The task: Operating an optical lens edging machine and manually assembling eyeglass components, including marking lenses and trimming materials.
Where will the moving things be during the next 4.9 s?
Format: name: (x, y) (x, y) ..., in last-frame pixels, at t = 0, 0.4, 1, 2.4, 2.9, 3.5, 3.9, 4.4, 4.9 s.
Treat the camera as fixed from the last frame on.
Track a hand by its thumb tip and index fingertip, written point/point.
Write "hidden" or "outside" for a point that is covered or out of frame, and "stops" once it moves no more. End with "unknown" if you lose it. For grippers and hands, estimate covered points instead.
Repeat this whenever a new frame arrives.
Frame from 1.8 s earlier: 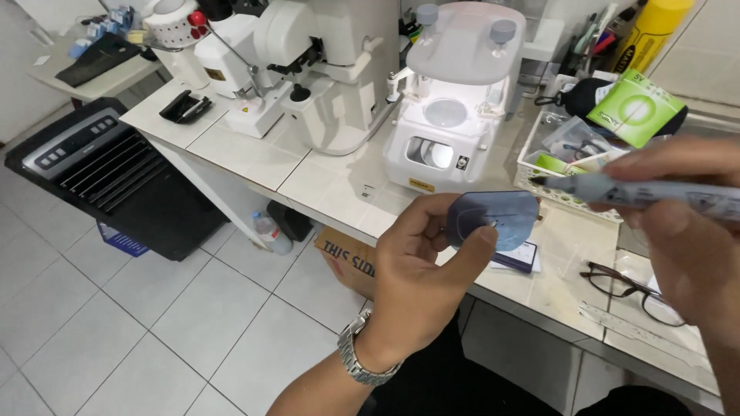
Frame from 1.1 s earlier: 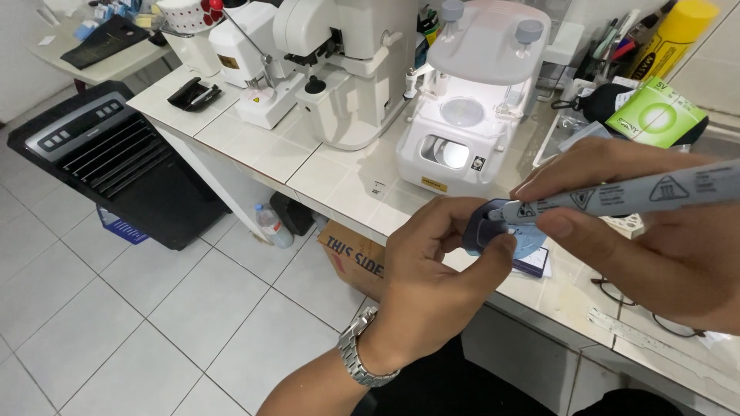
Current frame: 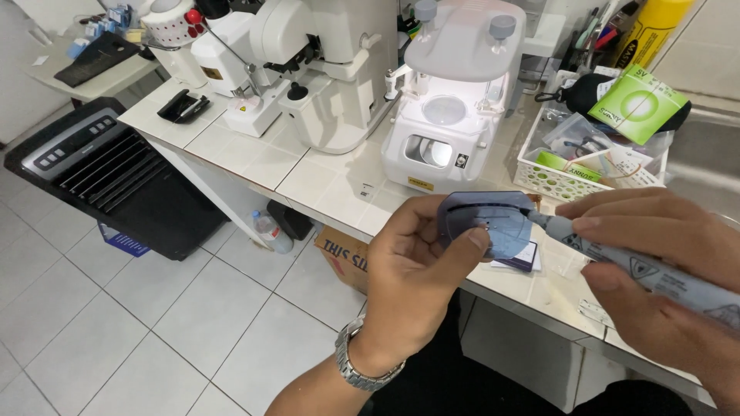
blue-tinted lens: (486, 224) (490, 212) (497, 211) (518, 268) (521, 267) (654, 322) (617, 301) (605, 298) (605, 298)
grey marker pen: (642, 268) (623, 334) (543, 344) (623, 312) (668, 280) outside outside outside (710, 368)
black marker cap: hidden hidden hidden hidden hidden hidden outside (715, 371) (634, 368)
left hand: (480, 234)/(467, 213) (484, 223)/(474, 207) (491, 219)/(482, 204) (529, 282)/(529, 260) (527, 277)/(529, 260) (646, 324)/(642, 320) (623, 311)/(593, 289) (697, 362)/(665, 341) (657, 376)/(641, 359)
right hand: (590, 263)/(583, 223) (550, 307)/(548, 262) (483, 292)/(494, 271) (536, 304)/(525, 274) (582, 265)/(573, 254) outside outside outside (714, 350)/(688, 330)

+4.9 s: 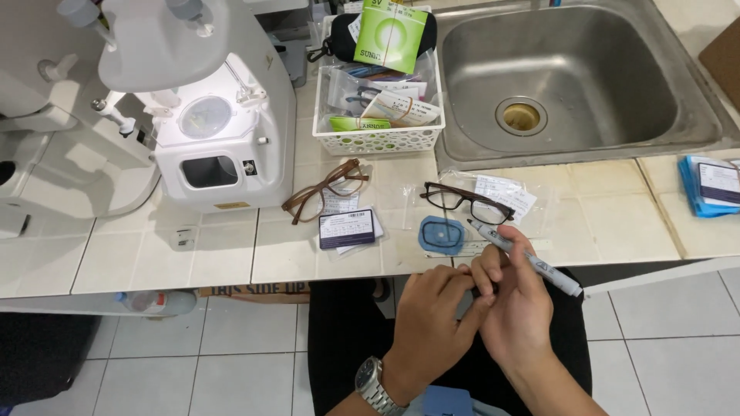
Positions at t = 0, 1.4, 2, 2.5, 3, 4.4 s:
blue-tinted lens: (441, 235) (446, 229) (442, 226) (439, 217) (444, 220) (368, 189)
grey marker pen: (526, 259) (631, 269) (637, 103) outside hidden hidden
black marker cap: (475, 291) (565, 263) (551, 108) hidden hidden hidden
left hand: (489, 294)/(478, 281) (459, 239)/(445, 223) (455, 236)/(422, 219) (451, 207)/(426, 208) (444, 209)/(434, 223) (368, 189)/(369, 181)
right hand: (523, 242)/(503, 233) (633, 253)/(593, 257) (621, 99)/(605, 99) outside outside (685, 144)/(660, 146)

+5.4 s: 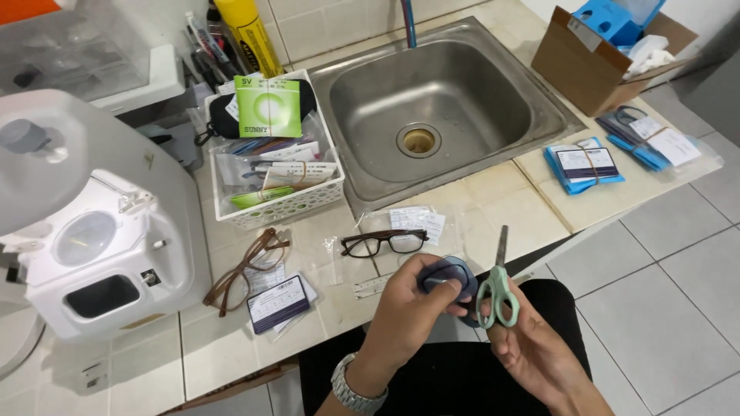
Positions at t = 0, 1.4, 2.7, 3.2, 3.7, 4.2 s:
blue-tinted lens: (449, 278) (385, 289) (364, 285) (360, 286) (368, 290) (365, 295)
mint-green scissors: (498, 283) (433, 319) (410, 305) (406, 307) (409, 309) (412, 314)
left hand: (458, 279)/(457, 276) (389, 285)/(385, 294) (366, 289)/(364, 287) (364, 290)/(362, 288) (371, 292)/(368, 290) (368, 298)/(363, 296)
right hand: (521, 310)/(491, 270) (408, 341)/(397, 323) (386, 322)/(401, 339) (383, 324)/(388, 338) (387, 330)/(386, 334) (392, 333)/(400, 344)

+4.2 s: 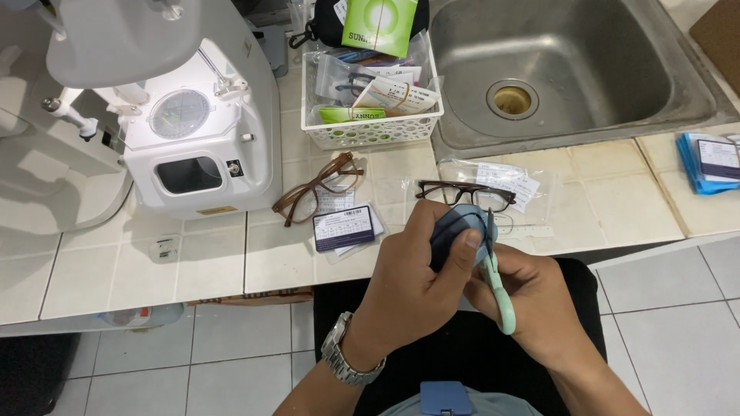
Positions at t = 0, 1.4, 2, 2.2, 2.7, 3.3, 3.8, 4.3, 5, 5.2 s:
blue-tinted lens: (464, 235) (461, 239) (460, 242) (462, 243) (467, 253) (468, 251) (470, 253) (465, 206) (501, 27) (502, 48)
mint-green scissors: (493, 272) (492, 276) (493, 277) (494, 277) (500, 280) (500, 278) (502, 276) (506, 228) (541, 87) (543, 110)
left hand: (472, 238)/(456, 236) (472, 245)/(454, 243) (472, 248)/(455, 244) (473, 249)/(455, 246) (482, 258)/(463, 254) (480, 256)/(465, 252) (487, 259)/(467, 255) (487, 214)/(466, 214) (530, 17)/(514, 40) (528, 39)/(508, 56)
right hand: (464, 284)/(472, 297) (458, 283)/(471, 300) (463, 287)/(472, 304) (465, 289)/(476, 306) (463, 291)/(477, 302) (471, 292)/(482, 305) (469, 291)/(480, 297) (472, 250)/(476, 260) (503, 118)/(500, 127) (499, 126)/(507, 142)

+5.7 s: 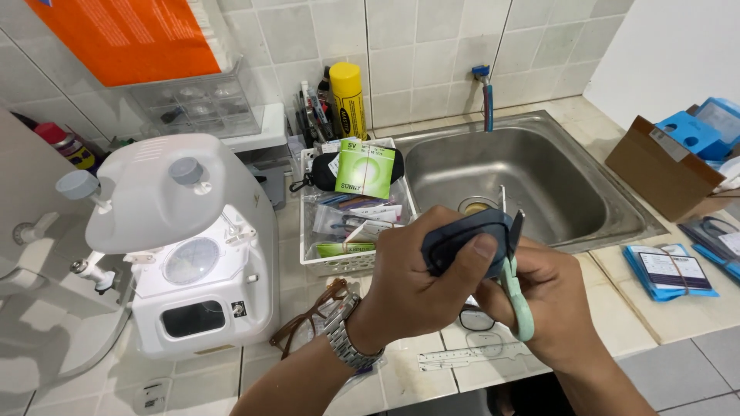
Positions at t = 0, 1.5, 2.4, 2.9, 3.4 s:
blue-tinted lens: (466, 242) (471, 244) (482, 257) (483, 260) (487, 248)
mint-green scissors: (510, 272) (518, 270) (525, 281) (528, 284) (531, 276)
left hand: (484, 244)/(476, 242) (490, 249)/(486, 241) (500, 263)/(484, 265) (502, 267)/(476, 269) (509, 252)/(500, 256)
right hand: (473, 281)/(489, 300) (476, 282)/(483, 293) (484, 304)/(495, 310) (496, 302)/(511, 316) (493, 295)/(503, 321)

